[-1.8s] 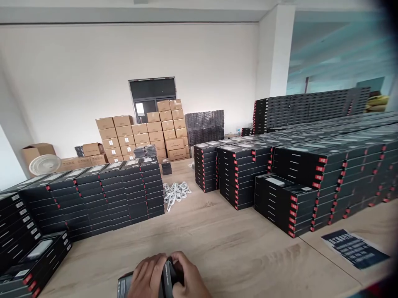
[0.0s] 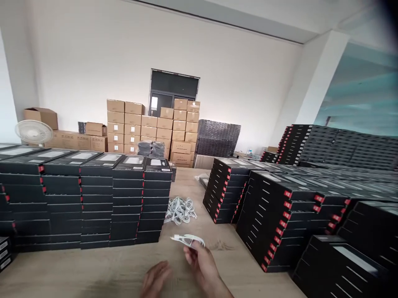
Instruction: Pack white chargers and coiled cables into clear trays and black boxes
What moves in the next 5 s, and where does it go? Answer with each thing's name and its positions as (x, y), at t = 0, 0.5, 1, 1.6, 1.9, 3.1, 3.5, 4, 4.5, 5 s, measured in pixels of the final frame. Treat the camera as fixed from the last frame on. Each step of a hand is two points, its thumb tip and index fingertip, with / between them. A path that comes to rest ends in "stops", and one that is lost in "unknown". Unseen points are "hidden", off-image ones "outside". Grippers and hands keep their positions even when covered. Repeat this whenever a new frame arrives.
coiled white cable: (189, 241) outside (159, 297) outside outside outside outside (189, 285) outside outside
clear tray with white charger: hidden hidden outside outside outside hidden hidden (161, 271) (159, 271) (160, 274)
right hand: (189, 233)/(187, 239) outside (163, 279)/(166, 282) (188, 271)/(185, 284) (180, 284)/(172, 274) (184, 283)/(174, 266) unknown

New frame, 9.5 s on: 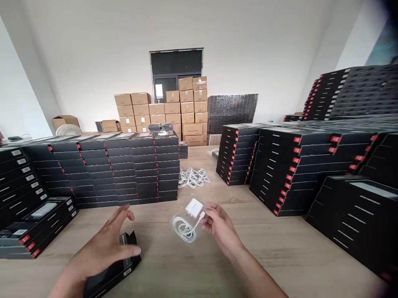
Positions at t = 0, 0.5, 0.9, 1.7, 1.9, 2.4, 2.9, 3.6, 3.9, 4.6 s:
black windowed retail box: (112, 270) (153, 237) (141, 232) (164, 232) (184, 238) (184, 231) (182, 235) (187, 226) (174, 221) (10, 210)
coiled white cable: (184, 229) (175, 211) (170, 215) (187, 233) (191, 220) (194, 234) (193, 236) (196, 226) (183, 223) hidden
clear tray with white charger: (189, 219) (185, 206) (181, 208) (194, 215) (191, 204) (184, 231) (182, 235) (187, 219) (179, 213) hidden
left hand: (138, 244)/(140, 220) (167, 247)/(170, 209) (162, 231)/(162, 198) (186, 245)/(174, 201) (195, 245)/(172, 200) (178, 223)/(170, 205) (169, 223)/(172, 214) (184, 237)/(173, 201) (171, 246)/(168, 204) (19, 238)/(58, 211)
right hand: (205, 206)/(209, 204) (205, 207)/(205, 195) (199, 209)/(201, 195) (196, 222)/(191, 210) (208, 204)/(202, 204) (205, 211)/(204, 206) (198, 221)/(196, 217) (202, 210)/(199, 205) (198, 213)/(195, 205) (185, 222)/(180, 220)

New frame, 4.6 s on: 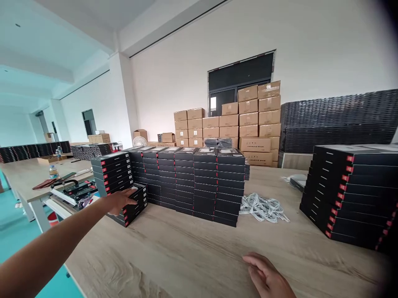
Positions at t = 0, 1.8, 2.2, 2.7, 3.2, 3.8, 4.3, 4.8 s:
black windowed retail box: (127, 194) (136, 193) stops
black windowed retail box: hidden hidden (220, 253) (217, 241) (215, 258) (215, 256) (194, 243) (180, 246)
clear tray with white charger: hidden hidden (217, 240) hidden hidden hidden (240, 247) (251, 290)
left hand: (119, 213)/(137, 202) outside (213, 232)/(216, 231) (229, 250)/(204, 212) (233, 284)/(243, 248) (224, 275)/(235, 240) (210, 256)/(214, 225) outside/(249, 283)

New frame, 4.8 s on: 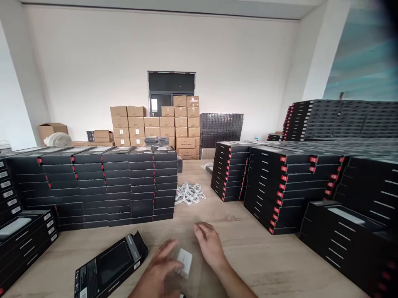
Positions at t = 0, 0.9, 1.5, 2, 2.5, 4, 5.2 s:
clear tray with white charger: (183, 267) (189, 276) (187, 286) stops
coiled white cable: hidden (217, 205) (171, 262) (180, 254) (183, 268) (173, 245) (171, 245)
left hand: (172, 288)/(181, 262) (181, 292)/(190, 276) (172, 247)/(173, 265) (175, 251)/(181, 258) (176, 259)/(182, 279) (168, 245)/(171, 262) (167, 241)/(175, 254)
right hand: (194, 226)/(191, 229) (220, 196)/(215, 201) (177, 243)/(172, 246) (187, 234)/(183, 239) (194, 227)/(188, 232) (185, 239)/(182, 248) (187, 231)/(187, 231)

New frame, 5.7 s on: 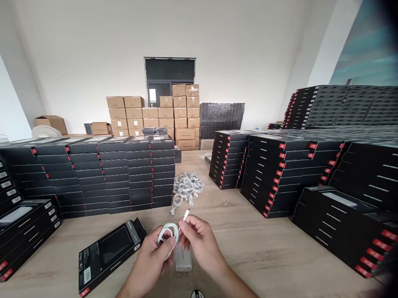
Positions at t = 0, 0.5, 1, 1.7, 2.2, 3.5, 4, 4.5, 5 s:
clear tray with white charger: (183, 263) (183, 263) (183, 263) (183, 263) (183, 263) (163, 213) (165, 222) (153, 221) (161, 226)
coiled white cable: (169, 238) (173, 245) (167, 240) (167, 244) (202, 234) (171, 227) (171, 239) (163, 235) (170, 241)
left hand: (179, 234)/(177, 244) (179, 241)/(179, 251) (173, 231)/(172, 242) (173, 232)/(173, 243) (168, 250)/(163, 257) (164, 225)/(161, 215) (169, 229)/(165, 225) (160, 233)/(160, 213) (167, 237)/(165, 216)
right hand: (178, 219)/(180, 231) (182, 233)/(183, 243) (181, 243)/(176, 255) (179, 232)/(174, 229) (204, 202)/(198, 214) (184, 220)/(178, 203) (176, 229)/(172, 215) (186, 214)/(179, 217) (180, 221)/(181, 214)

